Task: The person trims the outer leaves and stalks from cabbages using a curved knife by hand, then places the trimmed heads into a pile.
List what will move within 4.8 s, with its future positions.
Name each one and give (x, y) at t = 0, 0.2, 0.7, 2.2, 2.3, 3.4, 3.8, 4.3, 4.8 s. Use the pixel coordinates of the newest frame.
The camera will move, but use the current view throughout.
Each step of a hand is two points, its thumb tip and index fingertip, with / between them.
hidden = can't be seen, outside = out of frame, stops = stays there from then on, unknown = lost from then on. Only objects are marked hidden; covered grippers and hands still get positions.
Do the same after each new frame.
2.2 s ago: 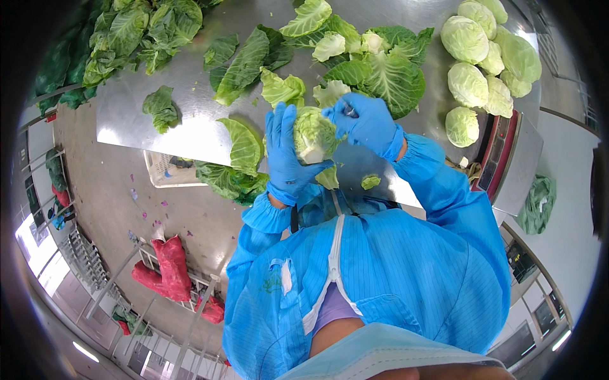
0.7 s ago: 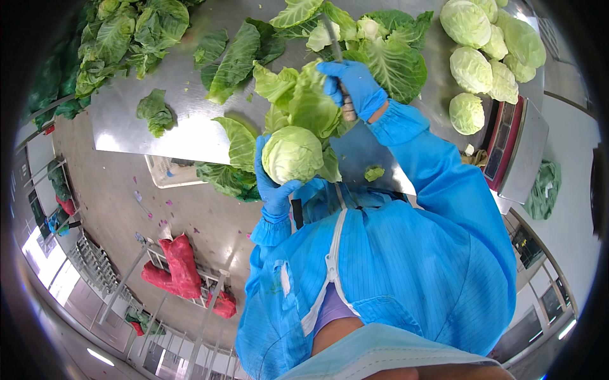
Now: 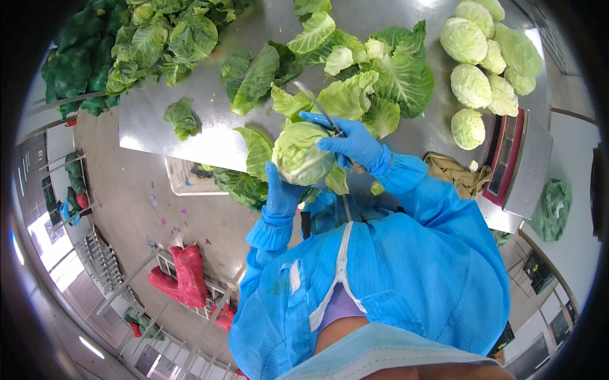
pale green cabbage head: (303, 154) (320, 145) (321, 133) (326, 105) (313, 121) (267, 141) (277, 148) (287, 144) (288, 143)
curved knife: (330, 122) (348, 119) (370, 138) (398, 92) (373, 84) (359, 119) (360, 131) (331, 148) (320, 126)
left hand: (265, 165)/(289, 147) (312, 185)/(287, 150) (292, 133)/(308, 109) (318, 101)/(351, 96) (279, 110)/(315, 99) (230, 153)/(249, 129) (244, 163)/(261, 135) (291, 161)/(262, 126) (295, 161)/(266, 135)
right hand: (319, 143)/(310, 118) (343, 120)/(317, 127) (367, 128)/(344, 137) (389, 90)/(371, 87) (370, 81)/(346, 85) (347, 114)/(342, 102) (346, 136)/(342, 119) (316, 158)/(315, 124) (314, 145)/(307, 122)

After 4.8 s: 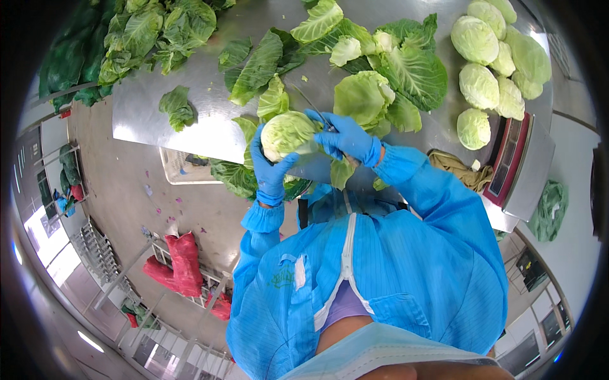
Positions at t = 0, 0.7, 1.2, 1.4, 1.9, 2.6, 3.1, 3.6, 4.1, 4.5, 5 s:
pale green cabbage head: (288, 137) (253, 143) (306, 140) (304, 137) (312, 142) (277, 140) (298, 133) (317, 132) stops
curved knife: (323, 120) (348, 116) (320, 138) (319, 142) (326, 134) (348, 102) (330, 132) (326, 136) (325, 130) stops
left hand: (296, 156)/(264, 128) (227, 150)/(246, 126) (323, 167)/(287, 117) (325, 162)/(284, 117) (321, 171)/(293, 117) (246, 151)/(259, 134) (298, 145)/(277, 118) (335, 155)/(299, 111) (344, 151)/(298, 111) stops
right hand: (315, 139)/(308, 115) (342, 125)/(334, 105) (327, 144)/(326, 114) (328, 150)/(327, 114) (324, 140)/(321, 110) (350, 104)/(341, 109) (336, 133)/(337, 103) (334, 146)/(335, 107) (332, 140)/(331, 101) (334, 143)/(329, 103) (338, 138)/(324, 106)

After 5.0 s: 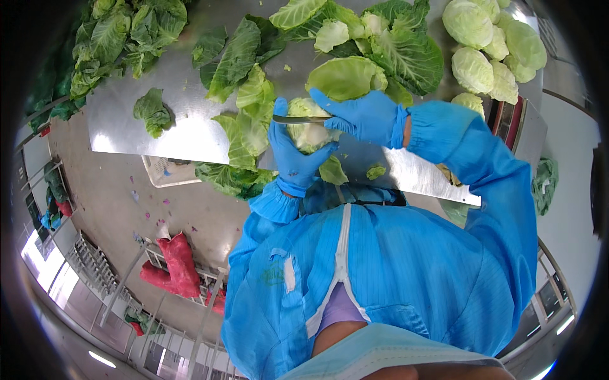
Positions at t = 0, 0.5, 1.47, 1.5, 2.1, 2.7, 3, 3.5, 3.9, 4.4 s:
pale green cabbage head: (309, 124) (312, 128) (314, 144) (315, 143) (313, 145) (312, 144) (293, 141) (295, 138) (312, 158) (303, 136)
curved knife: (316, 120) (334, 102) (359, 98) (354, 107) (355, 104) (355, 110) (372, 102) (340, 119) (370, 63) (332, 109)
left hand: (333, 144)/(284, 104) (332, 149)/(285, 108) (337, 164)/(283, 133) (337, 164)/(283, 133) (337, 166)/(282, 132) (340, 160)/(276, 139) (323, 159)/(260, 137) (316, 169)/(265, 119) (310, 199)/(282, 123) (309, 170)/(295, 110)
right hand: (329, 129)/(313, 95) (325, 107)/(318, 93) (345, 111)/(344, 86) (337, 119)/(338, 86) (346, 93)/(334, 103) (336, 117)/(333, 127) (356, 105)/(347, 107) (325, 134)/(320, 111) (355, 76)/(357, 72) (319, 138)/(315, 103)

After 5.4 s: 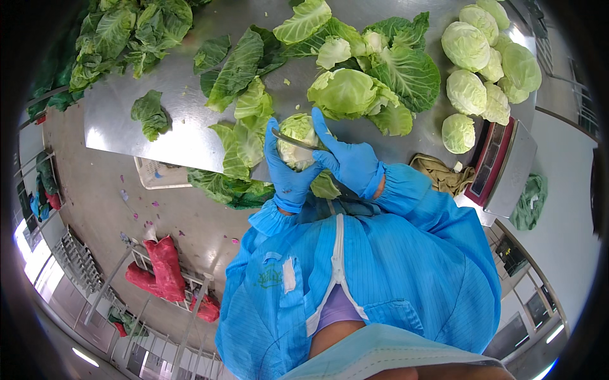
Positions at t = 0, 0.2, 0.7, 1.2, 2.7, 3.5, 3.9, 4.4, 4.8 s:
pale green cabbage head: (299, 142) (302, 140) (304, 142) (303, 154) (301, 169) (302, 169) (304, 172) (322, 179) (320, 165)
curved knife: (309, 146) (310, 141) (323, 135) (303, 148) (365, 115) (326, 147) (326, 172) (356, 125) (368, 149)
left hand: (327, 163)/(274, 126) (329, 159)/(276, 127) (333, 162)/(277, 129) (324, 170)/(289, 130) (314, 187)/(275, 152) (315, 193)/(282, 145) (317, 210)/(286, 140) (322, 218)/(306, 139) (328, 206)/(301, 128)
right hand: (315, 158)/(320, 115) (316, 154)/(321, 111) (321, 146)/(319, 111) (305, 158)/(307, 135) (347, 122)/(341, 106) (323, 150)/(316, 138) (332, 162)/(326, 154) (349, 145)/(346, 159) (353, 162)/(352, 160)

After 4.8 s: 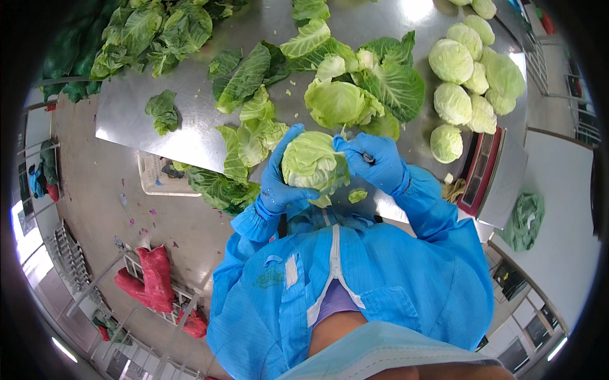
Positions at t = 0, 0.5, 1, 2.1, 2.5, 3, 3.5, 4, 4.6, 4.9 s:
pale green cabbage head: (312, 162) (317, 165) (313, 168) (289, 158) (291, 155) (290, 153) (301, 152) (316, 150) (309, 206) (312, 213)
curved knife: (356, 148) (358, 144) (339, 182) (372, 160) (337, 155) (332, 170) (351, 221) (362, 131) (341, 190) (330, 204)
left hand: (318, 200)/(298, 131) (314, 203)/(307, 131) (317, 195)/(305, 132) (280, 177)/(268, 149) (312, 175)/(258, 141) (293, 171)/(269, 144) (291, 161)/(287, 139) (318, 185)/(284, 137) (287, 221)/(302, 166) (293, 235)/(312, 175)
right hand: (343, 160)/(342, 159) (343, 172)/(339, 143) (342, 169)/(326, 153) (350, 160)/(353, 128) (317, 166)/(318, 145) (332, 178)/(316, 162) (348, 196)/(323, 187) (347, 145)/(332, 130) (358, 186)/(337, 164) (350, 193)/(330, 172)

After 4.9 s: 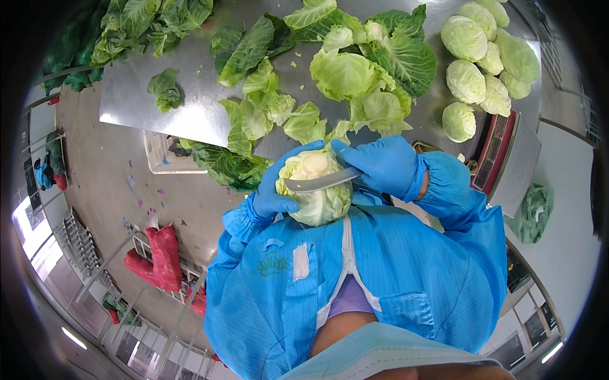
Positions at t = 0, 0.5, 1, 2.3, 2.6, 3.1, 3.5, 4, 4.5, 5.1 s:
pale green cabbage head: (315, 186) (319, 194) (314, 181) (391, 112) outside (501, 20) (493, 11) (493, 11) hidden hidden
curved knife: (335, 178) (347, 172) (343, 143) (498, 111) (496, 135) (493, 142) (481, 133) (392, 44) (317, 72) (243, 128)
bunch of loose cabbage leaves: (343, 70) (343, 70) (343, 70) (343, 70) (343, 70) (343, 70) (343, 70) (339, 71) (275, 116) (209, 168)
left hand: (294, 209)/(317, 146) (304, 226)/(321, 151) (309, 213)/(317, 141) (425, 129)/(428, 77) (494, 21)/outside (525, 33)/(512, 14) (480, 26)/outside (337, 110)/(347, 52) (258, 115)/(250, 96) (236, 191)/(227, 189)
right hand: (357, 167)/(335, 144) (361, 162)/(347, 138) (341, 167)/(319, 138) (484, 104)/(480, 97) (486, 125)/(480, 118) (483, 135)/(476, 123) (458, 137)/(460, 108) (387, 66)/(393, 33) (316, 97)/(311, 77) (244, 156)/(226, 146)

